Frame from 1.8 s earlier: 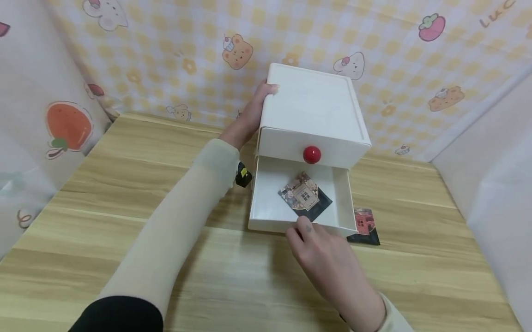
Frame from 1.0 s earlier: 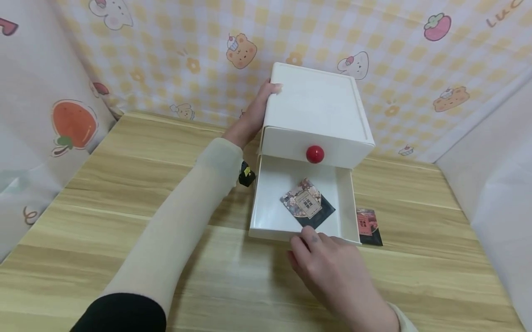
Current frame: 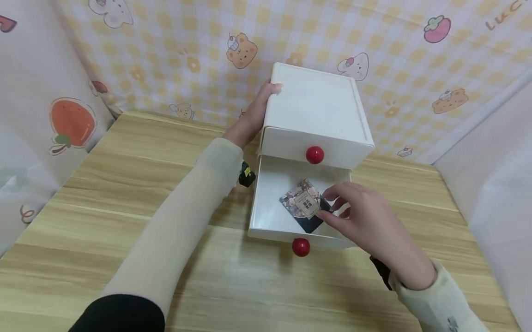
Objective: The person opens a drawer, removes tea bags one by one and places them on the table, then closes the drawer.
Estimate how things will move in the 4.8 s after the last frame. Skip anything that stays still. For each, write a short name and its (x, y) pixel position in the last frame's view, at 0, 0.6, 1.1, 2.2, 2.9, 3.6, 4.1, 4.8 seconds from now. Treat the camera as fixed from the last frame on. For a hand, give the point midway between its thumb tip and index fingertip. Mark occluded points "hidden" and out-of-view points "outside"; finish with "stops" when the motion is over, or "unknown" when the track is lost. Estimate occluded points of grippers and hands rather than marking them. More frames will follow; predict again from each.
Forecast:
beige and black tea bag: (306, 205) (305, 204) (303, 203) (318, 202) (375, 199) (422, 211) (416, 218) (400, 228)
right hand: (318, 211) (310, 205) (306, 204) (319, 190) (381, 197) (430, 207) (423, 216) (406, 223)

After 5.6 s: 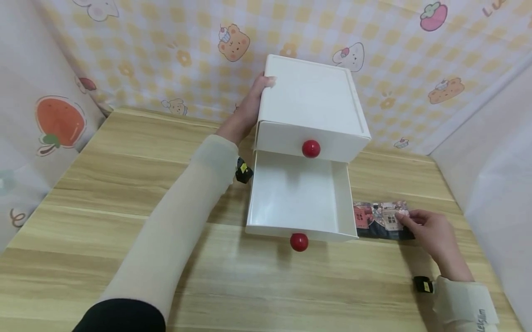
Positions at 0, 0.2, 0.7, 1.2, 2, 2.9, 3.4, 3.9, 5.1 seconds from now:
white drawer with red knob: (301, 199) (301, 199) (301, 199) (301, 199) (301, 199) (301, 199) (301, 199) (301, 199) (301, 188)
right hand: (400, 218) (399, 220) (398, 220) (391, 213) (377, 215) (310, 244) (291, 247) (289, 247) (289, 223)

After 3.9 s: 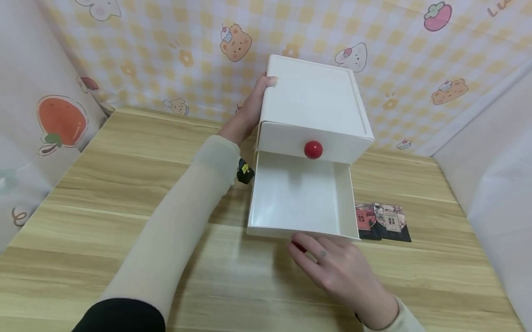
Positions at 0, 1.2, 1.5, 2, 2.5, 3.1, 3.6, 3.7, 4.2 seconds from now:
white drawer with red knob: (303, 200) (302, 189) (302, 185) (302, 179) (302, 176) (302, 171) (301, 168) stops
right hand: (290, 248) (291, 224) (291, 215) (289, 206) (289, 199) (288, 189) (289, 181) (290, 180) (289, 176)

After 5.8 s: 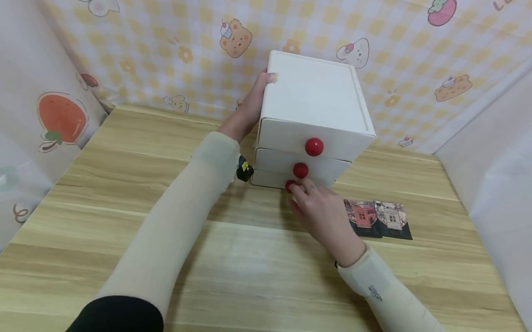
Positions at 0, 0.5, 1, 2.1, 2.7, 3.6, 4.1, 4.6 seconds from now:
right hand: (287, 197) (287, 193) (280, 196) (283, 191) (281, 192) (280, 194) (280, 199) (279, 207)

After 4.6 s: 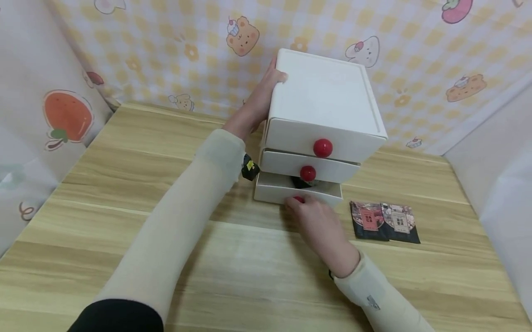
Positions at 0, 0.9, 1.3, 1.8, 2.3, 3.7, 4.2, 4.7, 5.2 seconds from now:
white drawer with red knob: (298, 191) (298, 197) (298, 199) (298, 205) (297, 212) stops
grey and black tea bag: (304, 184) (304, 184) (304, 184) (304, 184) (304, 184) (304, 184) (298, 205) (298, 204) (302, 199)
right hand: (285, 208) (283, 224) (284, 227) (290, 242) (290, 255) (292, 219) (291, 209) (291, 210) (303, 207)

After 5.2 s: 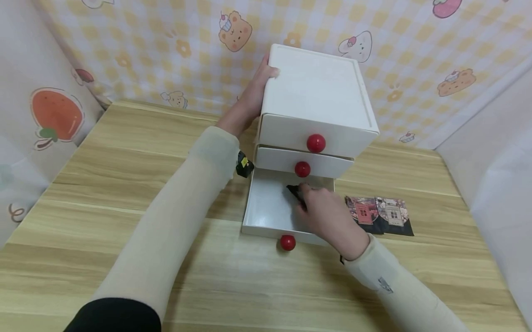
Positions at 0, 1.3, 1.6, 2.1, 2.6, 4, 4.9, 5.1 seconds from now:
grey and black tea bag: (297, 195) (327, 202) (342, 205) (374, 203) (410, 201) (430, 217) (432, 224) (432, 223)
right hand: (298, 203) (332, 208) (344, 209) (380, 208) (422, 208) (440, 231) (432, 241) (428, 242)

